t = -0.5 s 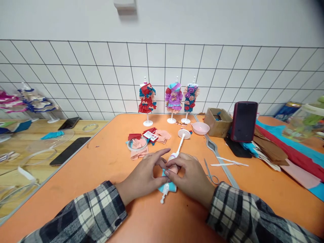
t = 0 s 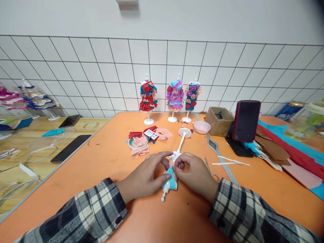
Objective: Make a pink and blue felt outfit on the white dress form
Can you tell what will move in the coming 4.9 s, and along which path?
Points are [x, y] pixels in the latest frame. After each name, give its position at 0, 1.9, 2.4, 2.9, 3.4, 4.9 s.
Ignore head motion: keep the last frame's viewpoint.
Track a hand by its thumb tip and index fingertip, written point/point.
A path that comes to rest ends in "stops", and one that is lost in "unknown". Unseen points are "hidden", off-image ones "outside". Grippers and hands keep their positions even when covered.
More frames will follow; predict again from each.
left hand: [169, 176]/[172, 155] [154, 152]/[159, 144] [164, 175]/[166, 165] [163, 165]/[163, 155] [166, 166]/[166, 159] [168, 174]/[169, 164]
right hand: [177, 168]/[176, 171] [189, 165]/[179, 149] [183, 162]/[179, 155] [156, 211]/[152, 190] [160, 206]/[158, 192] [179, 166]/[171, 156]

